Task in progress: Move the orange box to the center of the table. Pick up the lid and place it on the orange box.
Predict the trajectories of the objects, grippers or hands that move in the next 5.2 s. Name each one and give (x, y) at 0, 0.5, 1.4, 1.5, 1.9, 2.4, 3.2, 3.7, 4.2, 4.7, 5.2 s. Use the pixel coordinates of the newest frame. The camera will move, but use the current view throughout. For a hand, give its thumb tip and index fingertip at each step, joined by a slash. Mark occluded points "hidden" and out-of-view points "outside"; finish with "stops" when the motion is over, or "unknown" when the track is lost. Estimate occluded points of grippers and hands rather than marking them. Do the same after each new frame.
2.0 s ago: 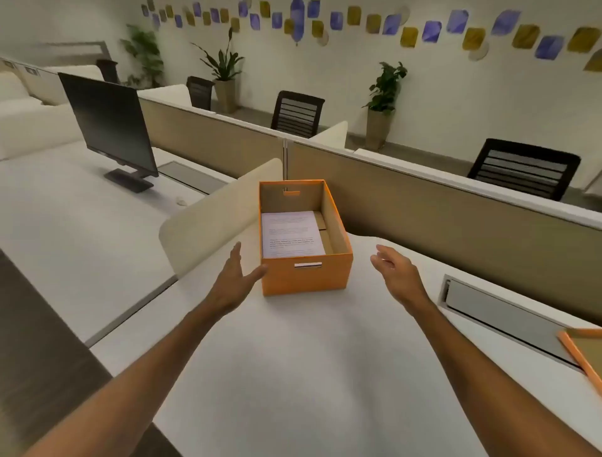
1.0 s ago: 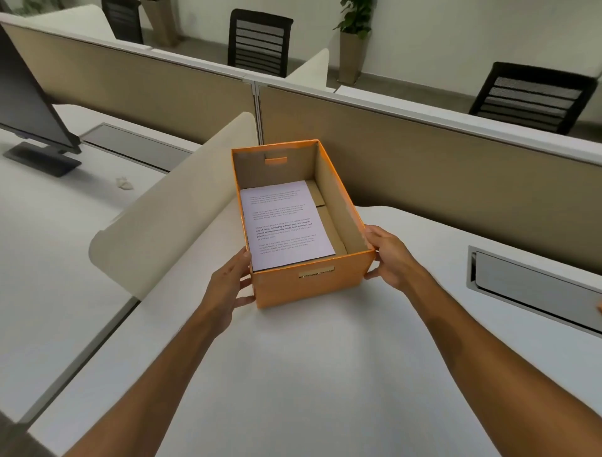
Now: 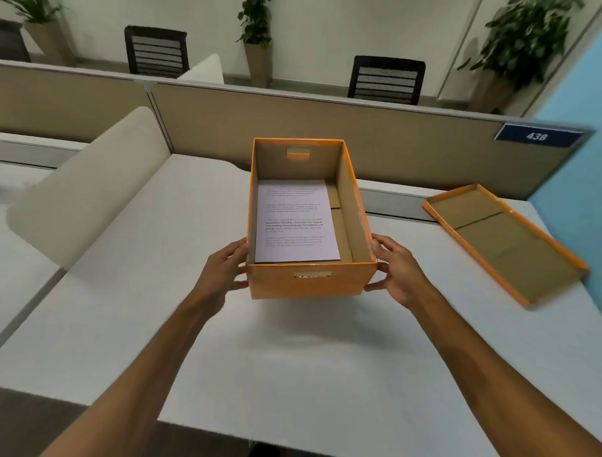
orange cardboard box: (306, 220) (343, 272) (343, 305) (324, 291) stops
orange box lid: (503, 243) (503, 243) (503, 243) (503, 243) (503, 243) (503, 243) (512, 241) (515, 235) (525, 232) (529, 221) (520, 184)
left hand: (250, 239)/(257, 236) (284, 307)/(290, 299) (280, 351)/(274, 334) (279, 343)/(266, 322) (380, 321)/(377, 304) (516, 280)/(511, 274) (516, 276)/(509, 280) (530, 264)/(521, 267) (540, 252)/(529, 253) (551, 238)/(536, 240) (593, 218)/(559, 219)
right hand: (373, 239)/(366, 234) (430, 325)/(419, 312) (429, 377)/(417, 365) (435, 377)/(422, 367) (476, 350)/(472, 334) (565, 307)/(557, 297) (551, 292)/(550, 292) (564, 284)/(560, 281) (591, 282)/outside (550, 281)/(566, 261) (585, 264)/outside

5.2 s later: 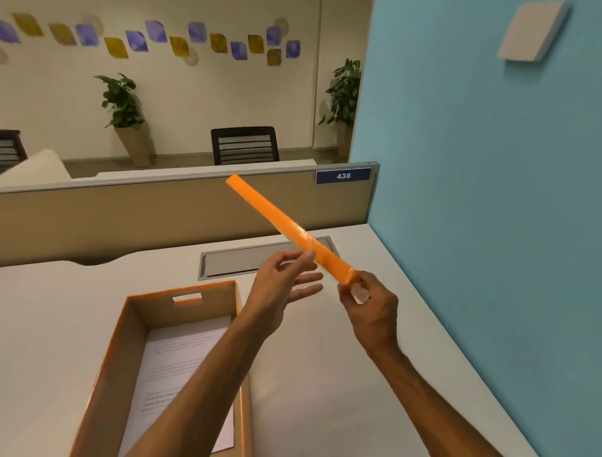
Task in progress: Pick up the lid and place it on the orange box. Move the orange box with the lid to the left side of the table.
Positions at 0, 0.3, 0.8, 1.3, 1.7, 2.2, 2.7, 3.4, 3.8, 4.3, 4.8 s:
orange box lid: (292, 229) (299, 253) (267, 263) (190, 346) (172, 381) (174, 383) (180, 381) (188, 381) (191, 384) (197, 390) (194, 390)
left hand: (313, 253)/(308, 255) (278, 313)/(267, 305) (214, 373)/(209, 356) (90, 455)/(87, 433) outside outside outside/(71, 452) (89, 386)/(96, 380) (103, 361)/(103, 357) (112, 322)/(115, 331) (105, 337)/(100, 329)
right hand: (335, 287)/(346, 273) (334, 302)/(348, 289) (323, 330)/(345, 295) (274, 426)/(279, 405) outside/(250, 444) outside/(251, 440) outside/(246, 449) (229, 353)/(234, 348) (225, 326)/(233, 329) (227, 293)/(231, 304) (222, 310)/(235, 299)

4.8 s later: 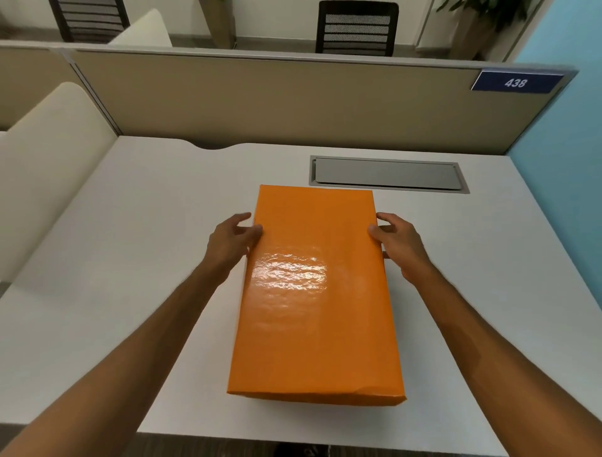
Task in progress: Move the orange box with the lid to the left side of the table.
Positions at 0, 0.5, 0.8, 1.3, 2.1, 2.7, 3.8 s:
orange cardboard box: (312, 402) (312, 402) (312, 402) (310, 403) (226, 332) (108, 247) (96, 219)
orange box lid: (317, 287) (316, 287) (315, 290) (312, 290) (218, 226) (115, 166) (102, 149)
left hand: (261, 223)/(249, 214) (255, 261)/(256, 243) (248, 291)/(244, 272) (249, 296)/(243, 275) (145, 233)/(141, 220) (52, 164)/(60, 162) (45, 145)/(46, 144)
right hand: (371, 223)/(377, 214) (378, 261)/(385, 248) (385, 295)/(390, 280) (374, 310)/(380, 284) (278, 233)/(292, 213) (158, 174)/(185, 166) (144, 152)/(170, 150)

